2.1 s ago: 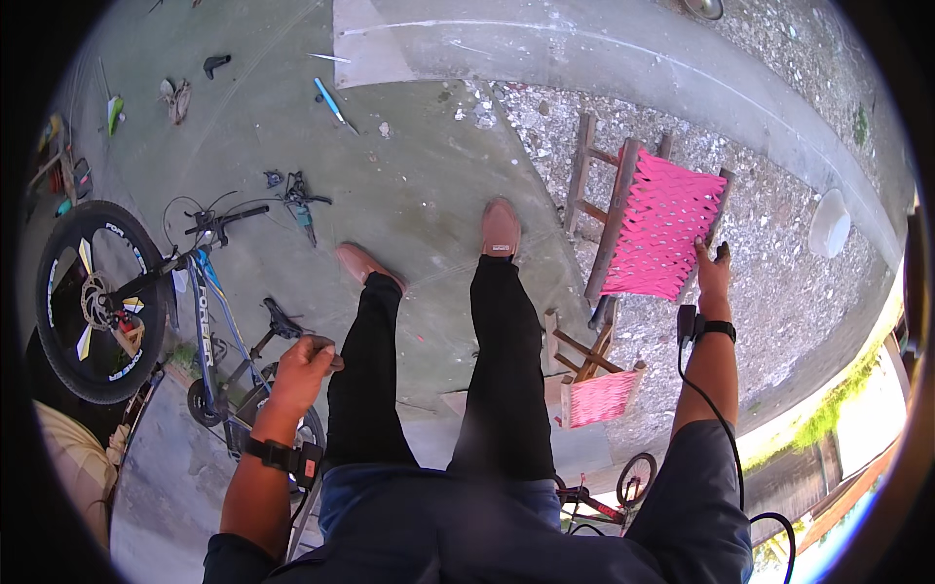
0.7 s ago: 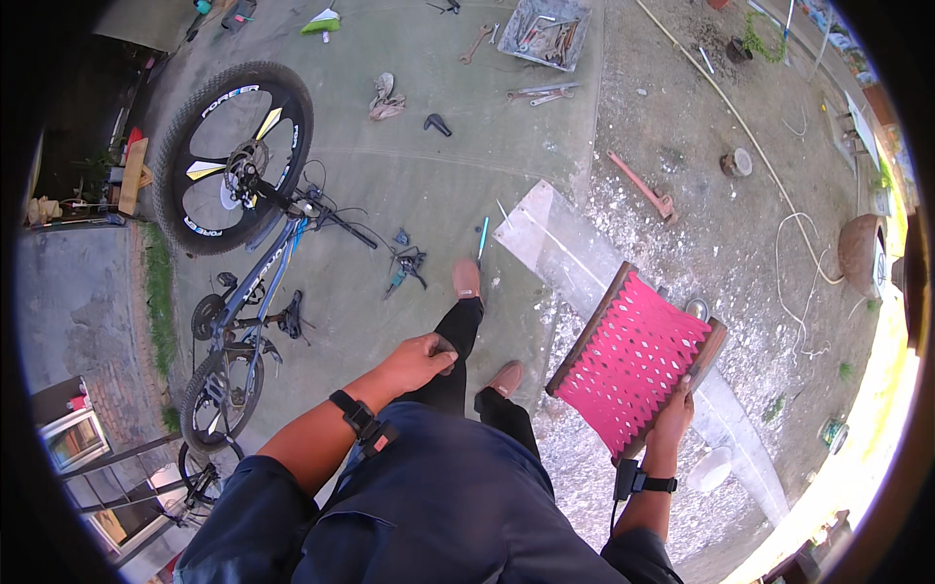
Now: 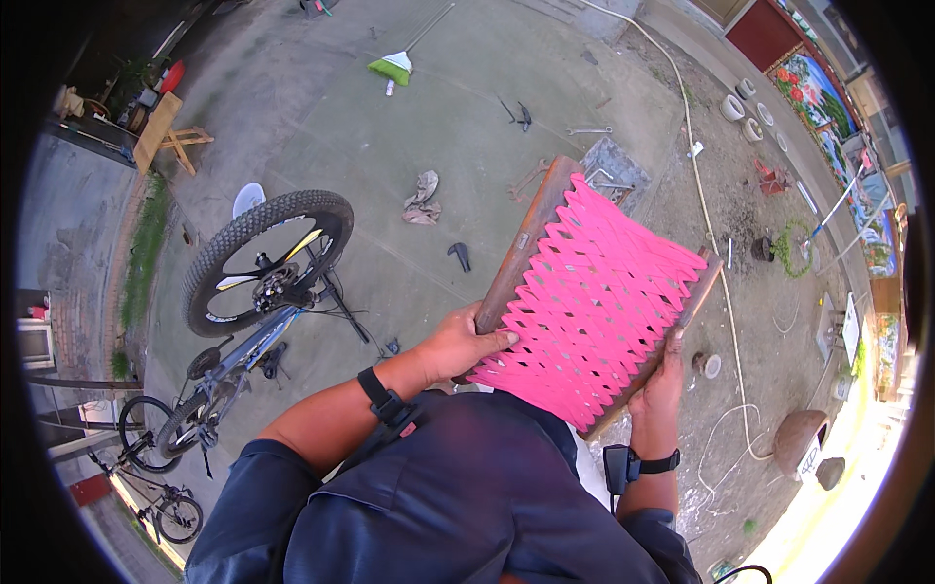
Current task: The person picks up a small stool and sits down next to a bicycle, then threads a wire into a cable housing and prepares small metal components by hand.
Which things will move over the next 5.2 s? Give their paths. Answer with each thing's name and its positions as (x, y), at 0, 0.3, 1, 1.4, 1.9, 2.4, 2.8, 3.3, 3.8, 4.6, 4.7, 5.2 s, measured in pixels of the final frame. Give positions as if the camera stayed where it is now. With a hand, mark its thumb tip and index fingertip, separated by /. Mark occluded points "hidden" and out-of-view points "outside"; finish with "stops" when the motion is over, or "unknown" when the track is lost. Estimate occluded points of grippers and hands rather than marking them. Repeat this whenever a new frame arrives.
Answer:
wooden folding stool with pink woven seat: (592, 296) (528, 173) (337, 121) (290, 176) (280, 190) (284, 133) (305, 99) (291, 95) (280, 101) (270, 173) (280, 187) (280, 187)
left hand: (518, 337)/(517, 313) (474, 200)/(461, 200) (321, 131)/(322, 141) (283, 170)/(288, 177) (281, 186)/(293, 192) (318, 117)/(335, 122) (335, 77)/(355, 79) (303, 78)/(318, 77) (280, 88)/(294, 86) (317, 144)/(324, 142) (332, 158)/(339, 156) (332, 230)/(341, 236)
right hand: (678, 331)/(655, 312) (641, 171)/(627, 175) outside/(437, 8) outside/(317, 9) (206, 80)/(213, 87) (165, 157)/(173, 161) (172, 198)/(180, 200) (178, 239)/(188, 239) (206, 263)/(214, 262) (254, 278)/(263, 278) (254, 285)/(264, 285) (248, 281)/(259, 284)

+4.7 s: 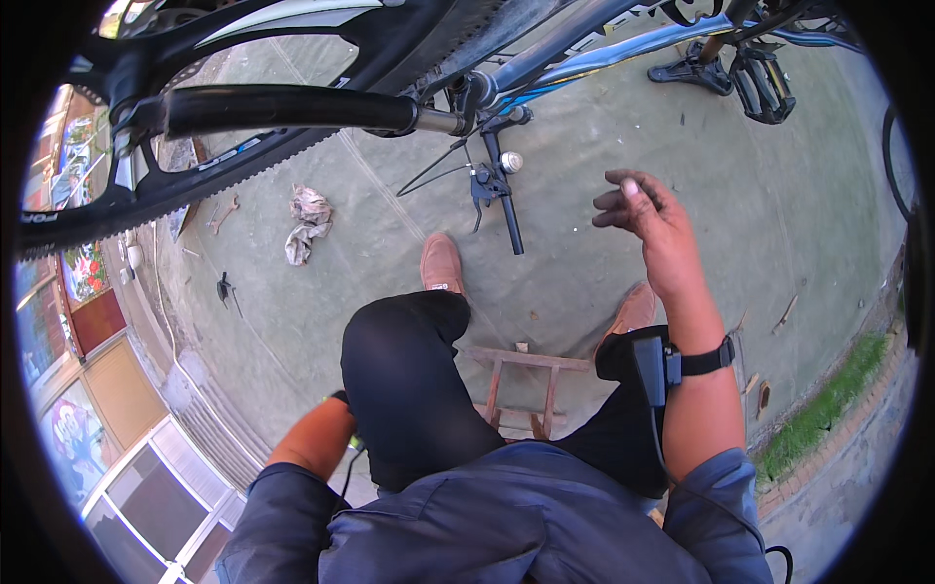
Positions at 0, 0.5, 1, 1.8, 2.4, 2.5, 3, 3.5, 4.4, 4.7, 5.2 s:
black cable housing: hidden hidden hidden hidden (579, 34) (579, 34) (589, 32) (592, 36) (575, 38) (538, 64) (554, 57)
left hand: (396, 372)/(391, 367) (314, 226)/(317, 207) (447, 161)/(432, 131) (465, 160)/(459, 157) (467, 152)/(458, 163) (469, 161)/(468, 158) (493, 139)/(479, 149) (493, 138)/(486, 148) (502, 131)/(496, 144) (493, 137)/(490, 147) (502, 123)/(506, 118)
right hand: (627, 182)/(607, 178) (623, 192)/(604, 175) (639, 140)/(614, 132) (666, 112)/(645, 99) (673, 74)/(667, 61) (673, 67)/(672, 56) outside/(647, 14) stops

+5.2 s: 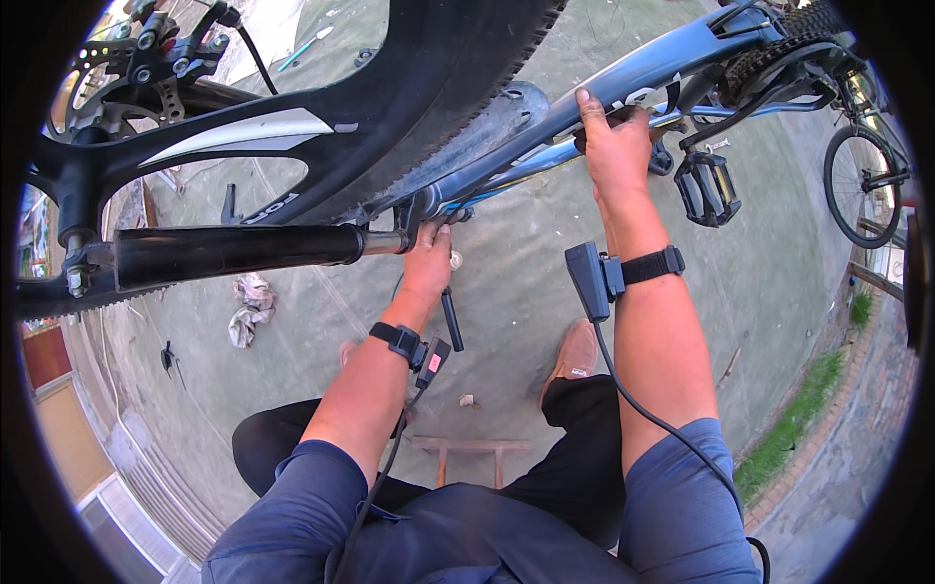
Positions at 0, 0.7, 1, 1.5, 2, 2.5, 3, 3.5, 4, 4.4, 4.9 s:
black cable housing: (504, 174) (544, 145) (581, 129) (565, 130) (565, 126) (551, 141) (547, 138) (556, 135) (560, 134) (546, 137) (477, 172)
left hand: (447, 225)/(451, 218) (441, 273)/(422, 259) (418, 277)/(408, 262) (422, 262)/(421, 256) (447, 242)/(449, 244) (422, 274)/(421, 277) (430, 274)/(429, 276) (436, 250)/(439, 254) (430, 255)/(430, 259) (439, 254)/(440, 261) (405, 281)/(403, 285)
right hand: (577, 92)/(602, 106) (632, 106)/(651, 115) (765, 1)/outside (756, 43)/(758, 25) unknown

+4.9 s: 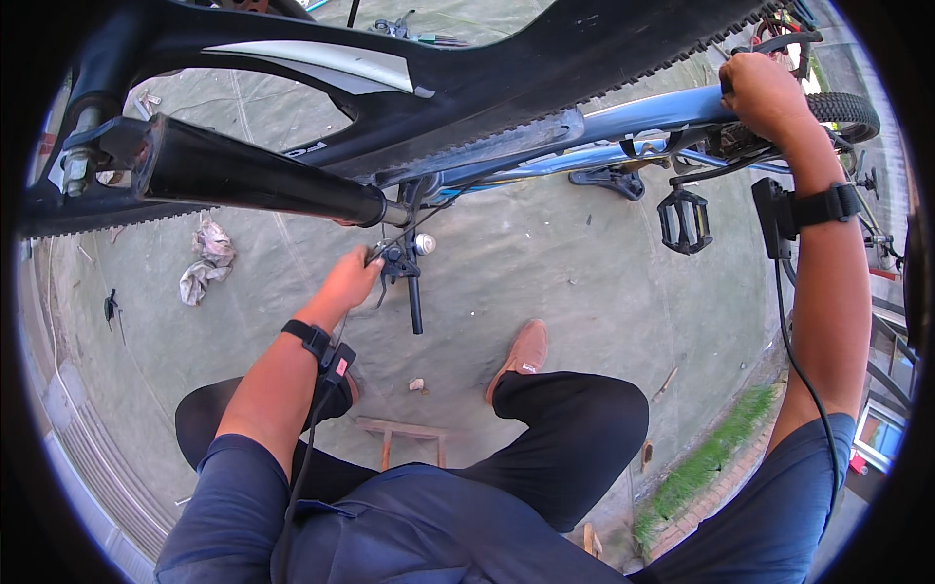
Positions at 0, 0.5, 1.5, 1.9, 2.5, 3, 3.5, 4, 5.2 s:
black cable housing: (504, 165) (446, 267) (397, 442) (368, 455) (207, 430) (291, 547) (335, 517) (337, 532) (348, 475)
thin steel inner wire: hidden hidden hidden hidden (405, 514) (341, 497) (331, 486) (351, 552) hidden
left hand: (379, 256)/(375, 259) (384, 334)/(379, 331) (384, 448)/(383, 434) (356, 440)/(362, 425) (191, 369)/(201, 356) (348, 524)/(374, 510) (270, 463)/(299, 451) (281, 549)/(303, 546) (316, 389)/(326, 354)
right hand: (737, 99)/(737, 86) (660, 139)/(664, 116) (485, 317)/(481, 321) (524, 372)/(495, 379) (428, 492)/(407, 492) (332, 533)/(325, 523) (446, 508)/(450, 491) (449, 454)/(449, 436) (557, 453)/(543, 443)

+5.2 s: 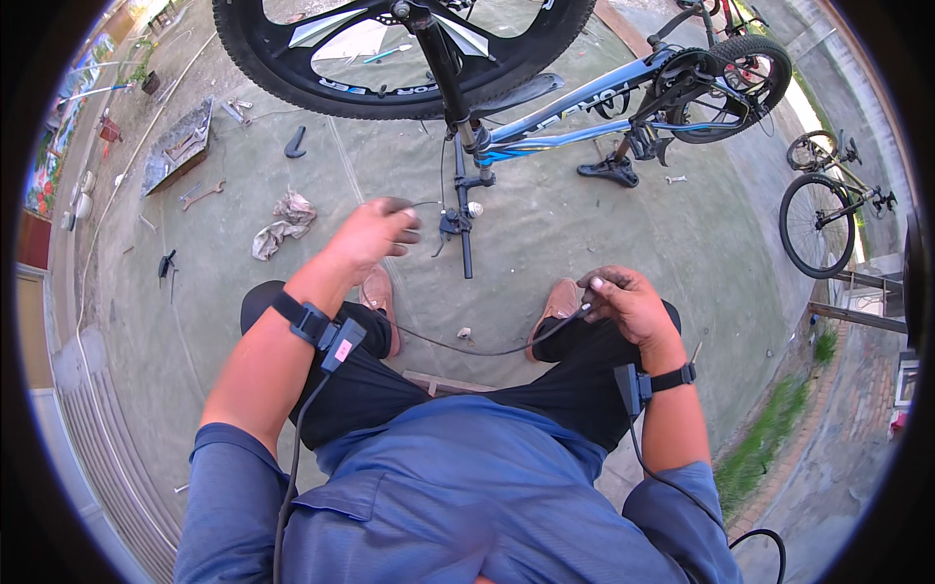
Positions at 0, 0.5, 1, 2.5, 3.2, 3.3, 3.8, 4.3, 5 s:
black cable housing: (409, 333) (362, 258) (341, 208) (333, 211) (313, 228) (309, 223) (310, 208) stops
thin steel inner wire: hidden hidden (539, 190) (525, 230) (497, 248) (499, 240) (497, 238) (488, 256) (483, 251)
left hand: (411, 212)/(415, 211) (523, 261)/(529, 258) (460, 220)/(466, 217) (475, 250)/(472, 248) (481, 254)/(480, 248) (470, 252)/(467, 247) (466, 251)/(461, 244) (480, 261)/(465, 255) (472, 257)/(465, 248)
right hand: (592, 278)/(580, 281) (602, 198)/(580, 202) (547, 192)/(544, 171) (528, 238)/(526, 233) (513, 244)/(512, 241) (527, 237)/(527, 235) (528, 231)/(523, 230) (498, 259)/(493, 257) (498, 252)/(494, 249)

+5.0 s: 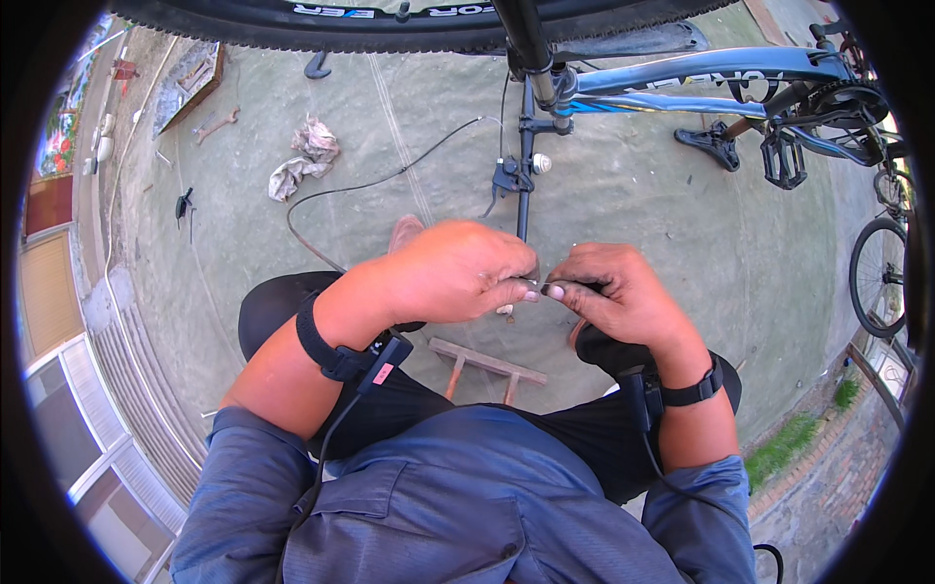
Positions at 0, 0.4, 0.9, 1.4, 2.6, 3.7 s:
thin steel inner wire: (541, 286) (541, 291) (540, 281) (554, 254) (549, 265) (549, 273)
left hand: (522, 298)/(516, 278) (528, 305)/(506, 286) (516, 297)/(512, 278) (505, 279)/(503, 260) (517, 279)/(518, 263) (512, 292)/(510, 275)
right hand: (561, 293)/(556, 286) (555, 300)/(552, 292) (564, 290)/(561, 285) (589, 267)/(586, 261) (570, 271)/(571, 266) (580, 278)/(573, 270)

